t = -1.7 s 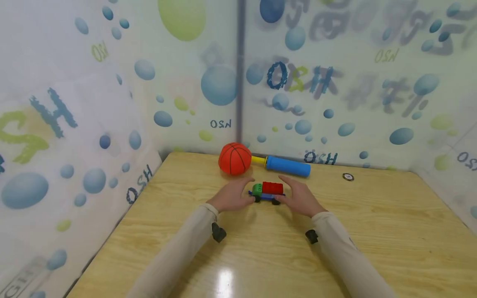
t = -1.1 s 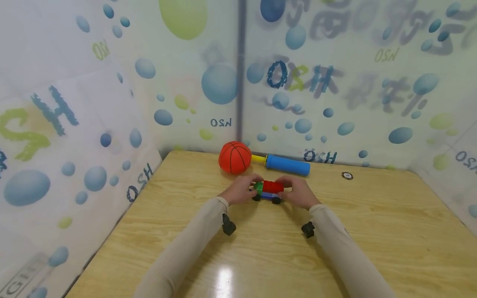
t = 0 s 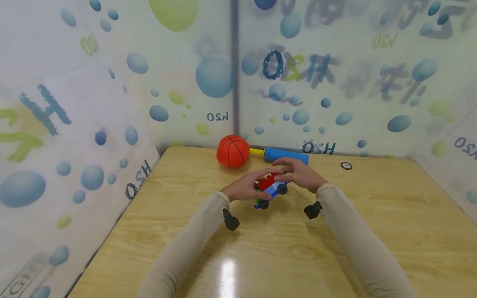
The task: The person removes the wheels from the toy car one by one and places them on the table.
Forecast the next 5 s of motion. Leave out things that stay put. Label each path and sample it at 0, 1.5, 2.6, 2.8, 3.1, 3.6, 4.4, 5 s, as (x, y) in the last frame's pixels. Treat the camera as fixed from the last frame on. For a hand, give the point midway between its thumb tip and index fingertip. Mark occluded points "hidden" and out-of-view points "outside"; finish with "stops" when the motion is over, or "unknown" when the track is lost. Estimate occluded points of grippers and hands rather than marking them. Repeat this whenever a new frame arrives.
red, green and blue toy truck: (270, 188) (255, 185) (248, 181) (248, 181) (248, 180) (250, 177) stops
black toy wheel: (282, 189) (265, 180) (266, 180) (264, 179) stops
black toy wheel: (263, 204) (257, 202) (249, 197) (249, 196) (251, 195) (254, 190) stops
left hand: (272, 184) (258, 179) (249, 174) (249, 173) (250, 172) (250, 167) stops
right hand: (268, 172) (257, 183) (263, 179) (262, 179) (260, 177) (263, 172) (250, 190) (248, 194)

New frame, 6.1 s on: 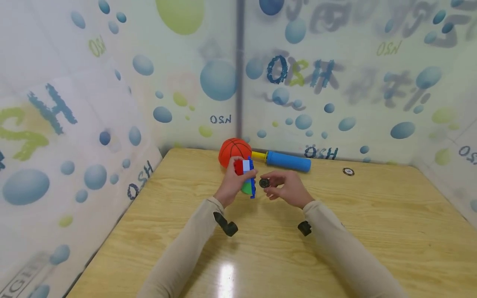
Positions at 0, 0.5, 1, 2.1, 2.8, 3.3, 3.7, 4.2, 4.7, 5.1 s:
red, green and blue toy truck: (247, 176) (246, 177) (247, 179) (248, 182) (251, 181) (256, 179) (259, 178) (265, 178) (267, 185) (265, 188)
black toy wheel: hidden hidden hidden hidden hidden hidden hidden (255, 191) (276, 196) (279, 188)
black toy wheel: hidden hidden hidden hidden hidden hidden hidden (256, 169) (252, 187) (260, 204)
left hand: (247, 164) (247, 166) (248, 167) (249, 170) (244, 166) (254, 166) (256, 168) (252, 168) (263, 176) (266, 183)
right hand: (259, 186) (261, 182) (260, 177) (268, 181) (262, 168) (250, 177) (249, 176) (260, 170) (262, 169) (268, 163)

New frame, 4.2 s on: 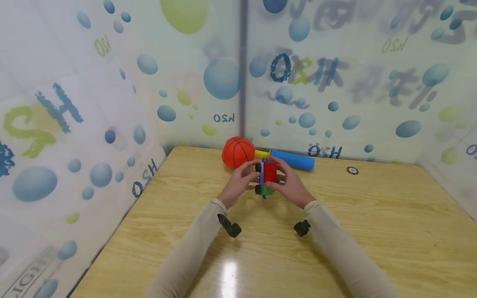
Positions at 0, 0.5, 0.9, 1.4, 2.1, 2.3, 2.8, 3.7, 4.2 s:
red, green and blue toy truck: (268, 177) (270, 183) (268, 187) (263, 184) (264, 181) (265, 182) (265, 183) (264, 183) (260, 175)
black toy wheel: (258, 190) (279, 195) (282, 187) (269, 170) (273, 167) (273, 168) (274, 170) (275, 171) (281, 166)
black toy wheel: (259, 167) (255, 186) (263, 202) (269, 194) (272, 191) (273, 193) (273, 194) (271, 195) (267, 185)
left hand: (255, 166) (266, 175) (269, 182) (264, 172) (265, 168) (266, 168) (268, 169) (269, 170) (262, 160)
right hand: (263, 169) (265, 168) (271, 162) (272, 159) (267, 167) (267, 167) (267, 169) (269, 173) (274, 166)

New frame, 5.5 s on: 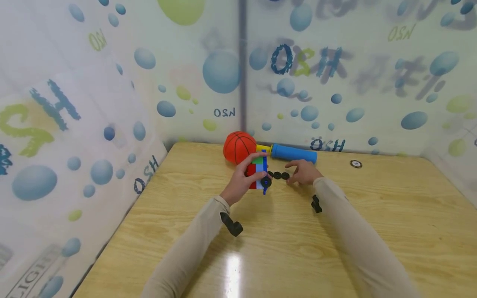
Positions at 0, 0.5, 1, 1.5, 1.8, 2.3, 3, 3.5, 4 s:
black toy wheel: (266, 181) (266, 179) (265, 179) (267, 181) (267, 183) (272, 181) (295, 175) stops
right hand: (282, 175) (271, 170) (265, 175) (259, 181) (258, 184) (264, 183) (289, 177) stops

